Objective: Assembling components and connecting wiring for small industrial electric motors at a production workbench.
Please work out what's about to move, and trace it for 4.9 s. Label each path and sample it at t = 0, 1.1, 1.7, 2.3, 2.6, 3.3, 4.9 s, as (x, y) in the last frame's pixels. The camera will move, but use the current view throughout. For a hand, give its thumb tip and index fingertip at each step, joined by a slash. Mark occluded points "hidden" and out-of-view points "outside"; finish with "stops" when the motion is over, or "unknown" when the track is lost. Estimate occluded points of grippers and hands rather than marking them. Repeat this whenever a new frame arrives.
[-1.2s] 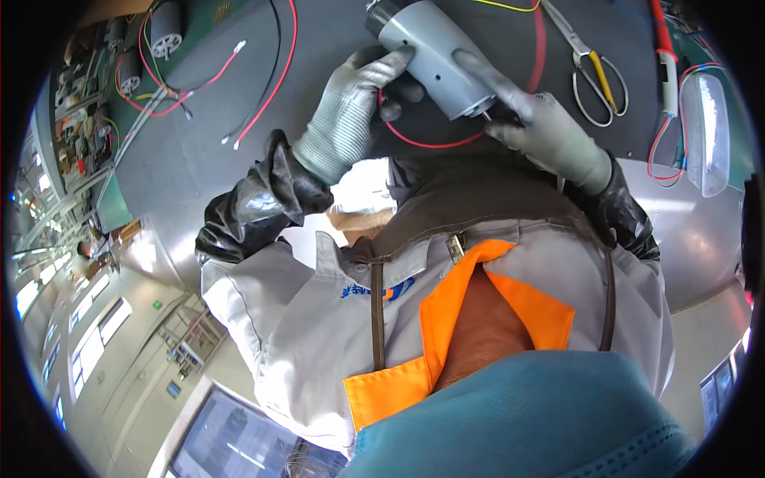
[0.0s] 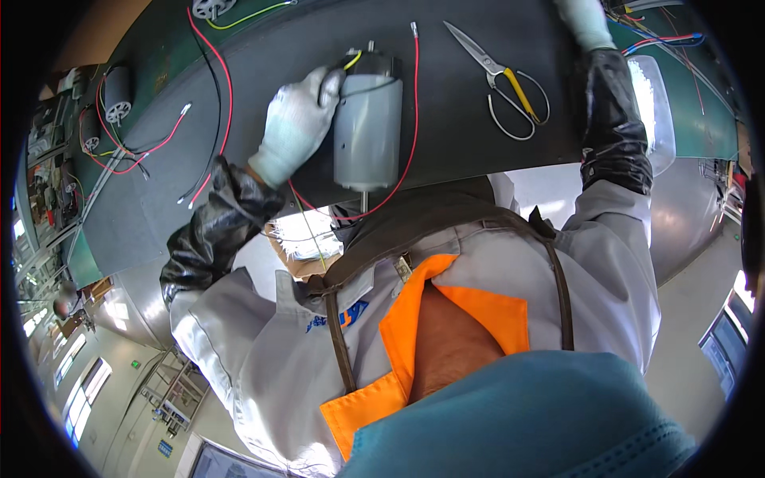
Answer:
grey cylindrical motor with wires: (367, 129) (369, 121) (376, 155) (378, 157) (374, 158) (391, 160) (389, 169)
left hand: (340, 77)/(330, 75) (300, 142)/(304, 137) (355, 98)/(354, 80) (367, 86)/(369, 73) (360, 91)/(362, 79) (391, 88)/(392, 78) (372, 128)/(377, 105)
right hand: outside (345, 161)/(347, 142) (387, 64)/(377, 32) (391, 74)/(370, 44) (407, 57)/(389, 23) (400, 72)/(390, 68) (330, 52)/(317, 30)

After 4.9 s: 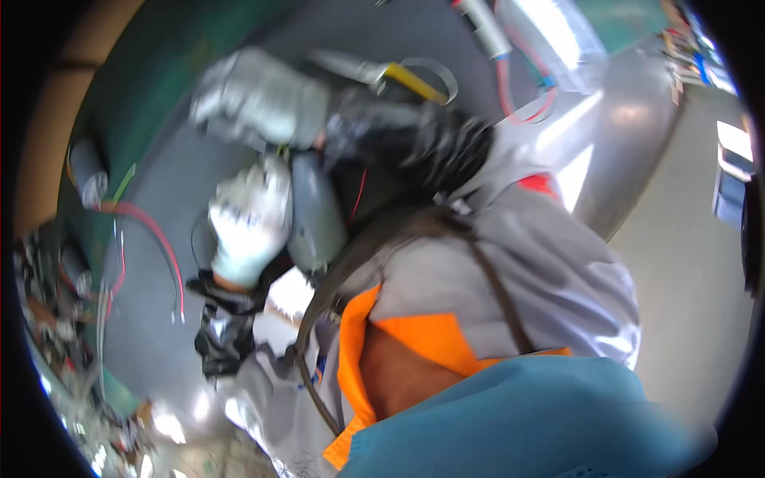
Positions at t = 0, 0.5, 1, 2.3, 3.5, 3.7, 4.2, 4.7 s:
grey cylindrical motor with wires: (314, 213) (306, 196) (315, 196) (162, 27) hidden hidden hidden hidden
yellow-handled scissors: (385, 74) (412, 90) (408, 72) (404, 57) (418, 42) stops
blue test lead with clip: outside outside outside outside (445, 121) (399, 109) (395, 128) (345, 81)
left hand: (282, 183)/(275, 161) (287, 104)/(296, 102) (266, 141)/(237, 99) (163, 173)/(162, 154) (275, 146)/(269, 121) (227, 133)/(249, 107) (262, 150)/(267, 121) (262, 140)/(254, 116)
right hand: (209, 140)/(190, 126) (447, 129)/(427, 92) (428, 77)/(386, 73) (365, 30)/(366, 19) (313, 127)/(288, 90) (308, 122)/(292, 76) (300, 129)/(286, 86) outside

